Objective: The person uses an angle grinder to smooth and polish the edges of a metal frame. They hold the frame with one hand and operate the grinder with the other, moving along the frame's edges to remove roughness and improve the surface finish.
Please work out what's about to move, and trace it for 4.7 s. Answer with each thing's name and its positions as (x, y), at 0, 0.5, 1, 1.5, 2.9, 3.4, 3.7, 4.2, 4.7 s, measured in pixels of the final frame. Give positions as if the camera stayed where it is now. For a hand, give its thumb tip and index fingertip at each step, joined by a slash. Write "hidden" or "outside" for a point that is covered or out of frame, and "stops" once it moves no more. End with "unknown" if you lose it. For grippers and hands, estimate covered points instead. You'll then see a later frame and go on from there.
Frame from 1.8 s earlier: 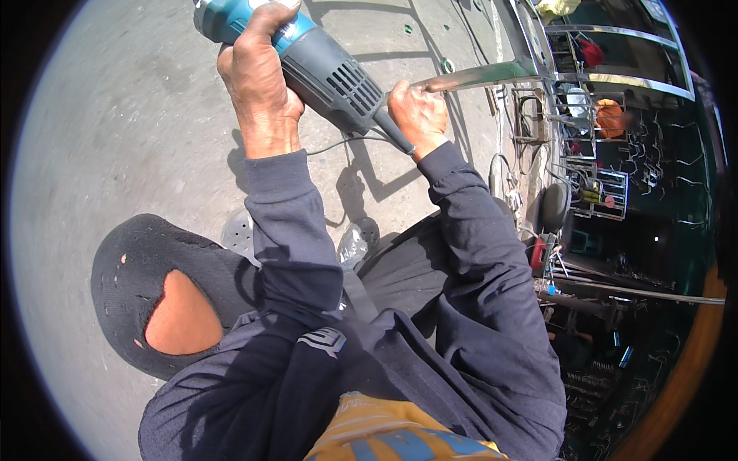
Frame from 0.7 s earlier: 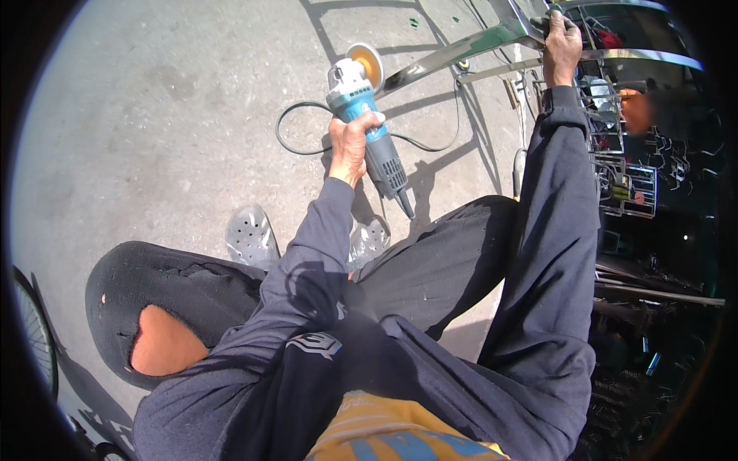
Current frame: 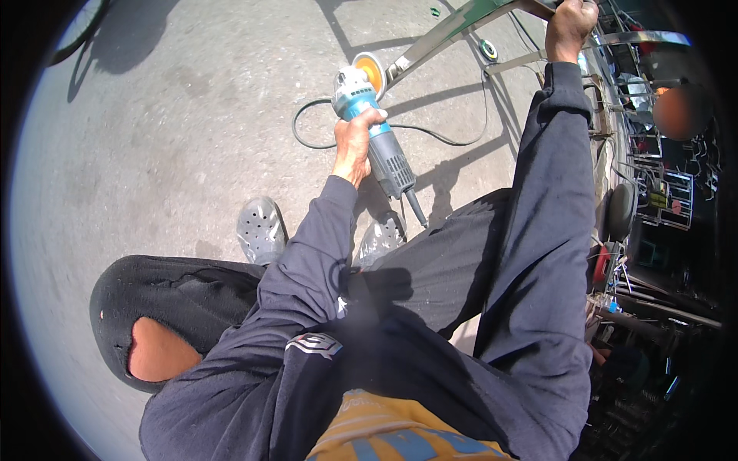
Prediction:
teal angle grinder with orange polishing disc: (375, 131) (396, 111) (387, 121) (376, 138) (410, 114) (430, 95) (439, 83) (446, 73) (402, 112)
left hand: (382, 115)/(376, 112) (405, 99)/(394, 92) (400, 110)/(389, 105) (385, 124)/(375, 123) (431, 110)/(415, 101) (455, 99)/(438, 86) (468, 91)/(449, 73) (481, 80)/(459, 60) (419, 100)/(409, 97)

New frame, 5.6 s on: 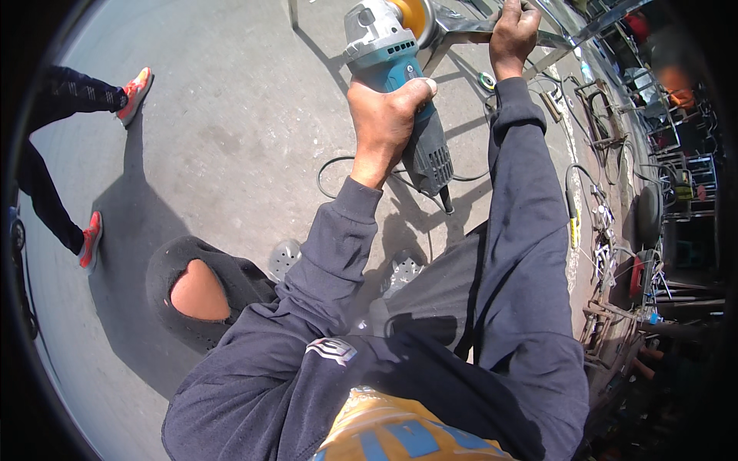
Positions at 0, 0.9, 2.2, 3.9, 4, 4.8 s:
teal angle grinder with orange polishing disc: (404, 88) (381, 85) (383, 82) (367, 163) (367, 165) (348, 101)
left hand: (430, 85)/(415, 74) (413, 95)/(383, 61) (417, 97)/(388, 63) (381, 163)/(369, 152) (381, 164)/(369, 154) (361, 88)/(349, 83)

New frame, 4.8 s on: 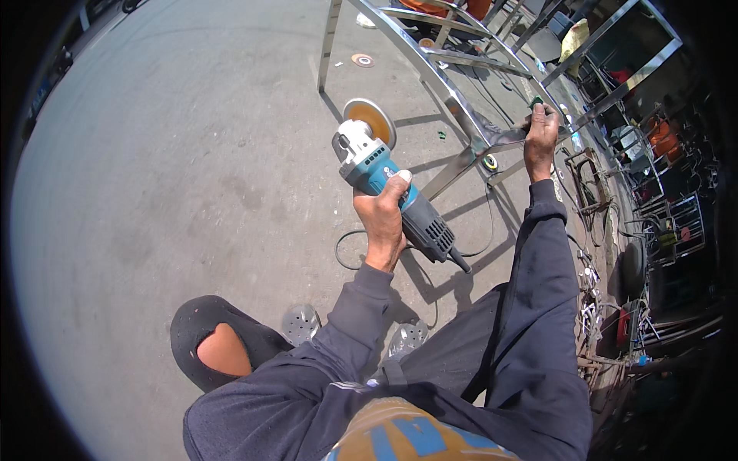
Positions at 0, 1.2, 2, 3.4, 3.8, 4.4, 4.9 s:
teal angle grinder with orange polishing disc: (387, 187) (349, 211) (440, 220) (443, 206) (456, 212) (459, 201) (479, 196)
small green polishing compound block: (536, 103) (499, 112) (488, 102) (459, 61) (420, 69) (391, 88) (406, 101)
left hand: (403, 177)/(389, 169) (368, 205)/(321, 188) (462, 211)/(419, 215) (457, 192)/(433, 192) (460, 197)/(449, 201) (466, 188)/(449, 195) (487, 184)/(465, 192)
right hand: (538, 104)/(534, 105) (504, 109)/(502, 116) (493, 101)/(490, 109) (469, 72)/(455, 67) (436, 71)/(411, 76) (401, 86)/(390, 102) (400, 97)/(415, 114)

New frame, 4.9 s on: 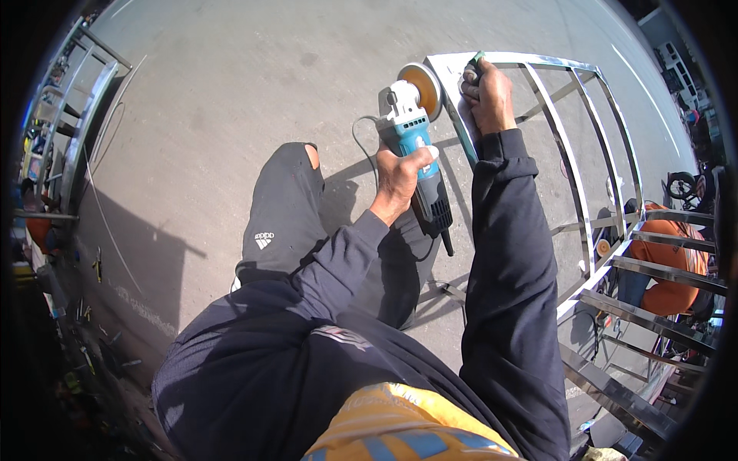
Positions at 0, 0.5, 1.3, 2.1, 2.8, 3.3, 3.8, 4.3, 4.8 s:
teal angle grinder with orange polishing disc: (417, 150) (417, 144) (417, 127) (410, 149) (424, 149) (406, 169) (412, 176) (409, 160) (407, 152)
small green polishing compound block: (477, 59) (482, 63) (484, 64) (518, 65) stops
left hand: (429, 151)/(421, 139) (429, 146)/(419, 129) (431, 127)/(420, 112) (422, 148)/(417, 138) (434, 151)/(426, 138) (413, 158)/(408, 158) (418, 169)/(410, 165) (420, 162)/(415, 153) (420, 152)/(416, 144)
right hand: (481, 57)/(470, 66) (486, 63)/(478, 68) (490, 62)/(479, 70) (520, 60)/(515, 71) (522, 64)/(517, 73) (528, 60)/(516, 63) (526, 59)/(518, 70) stops

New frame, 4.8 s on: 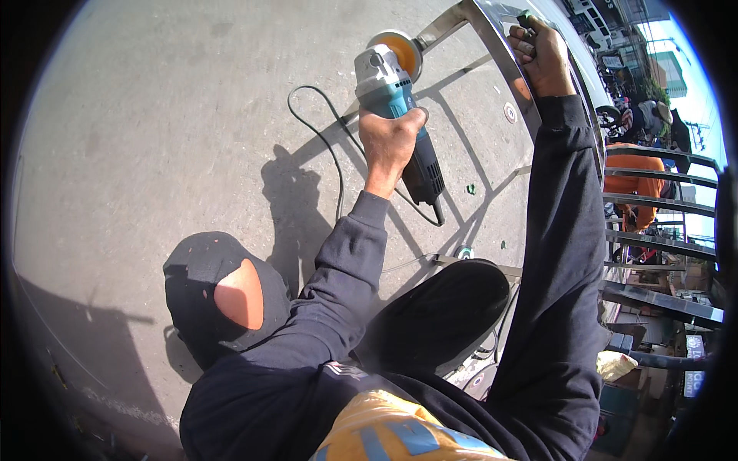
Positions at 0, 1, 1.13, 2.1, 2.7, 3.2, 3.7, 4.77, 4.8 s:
teal angle grinder with orange polishing disc: (398, 115) (428, 75) (432, 70) (444, 89) (474, 135) (452, 123) (469, 194) (488, 210) (481, 196)
small green polishing compound block: (526, 18) (517, 20) (517, 21) (515, 24) (602, 108) (578, 238) (610, 309) (618, 328) (618, 329)
left hand: (418, 113)/(407, 104) (457, 82)/(433, 56) (457, 77)/(438, 56) (473, 97)/(439, 64) (491, 162)/(460, 118) (476, 147)/(461, 112) (481, 220)/(466, 174) (497, 232)/(487, 192) (495, 223)/(480, 183)
right hand: (529, 16)/(524, 23) (519, 19)/(503, 22) (519, 19)/(503, 24) (520, 20)/(507, 23) (608, 112)/(589, 110) (585, 252)/(588, 237) (604, 324)/(615, 296) (609, 337)/(617, 324) (609, 339)/(617, 327)

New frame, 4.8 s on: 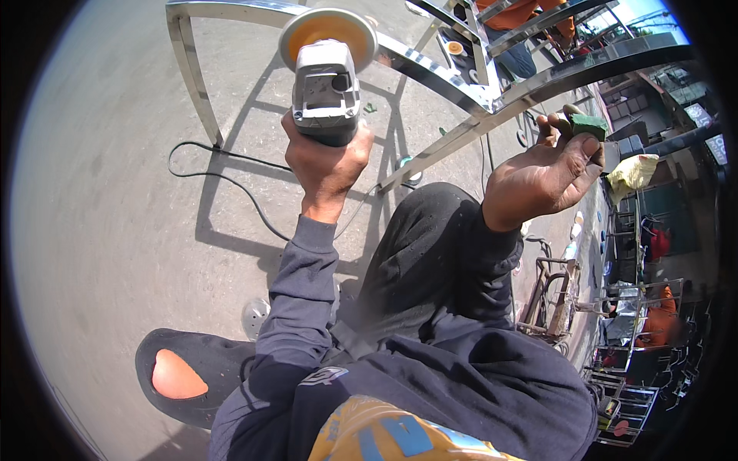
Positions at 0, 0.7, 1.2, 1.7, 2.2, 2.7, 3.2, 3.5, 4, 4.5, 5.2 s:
teal angle grinder with orange polishing disc: (326, 113) (266, 98) (201, 89) (203, 71) (201, 72) (201, 80) (208, 71) (207, 74) (211, 90) (215, 138) (166, 199)
small green polishing compound block: (588, 126) (514, 70) (472, 51) (416, 31) (393, 25) (368, 20) outside outside outside (199, 0) outside
left hand: (364, 123)/(315, 104) (308, 97)/(264, 80) (218, 77)/(195, 73) (224, 62)/(203, 63) (218, 57)/(204, 60) (219, 64)/(203, 65) (227, 60)/(207, 59) (226, 63)/(208, 61) (226, 77)/(211, 79) (222, 124)/(213, 122) (155, 194)/(158, 187)
right hand: (585, 144)/(587, 124) (525, 83)/(519, 74) (476, 56)/(477, 53) (415, 46)/(424, 34) unknown

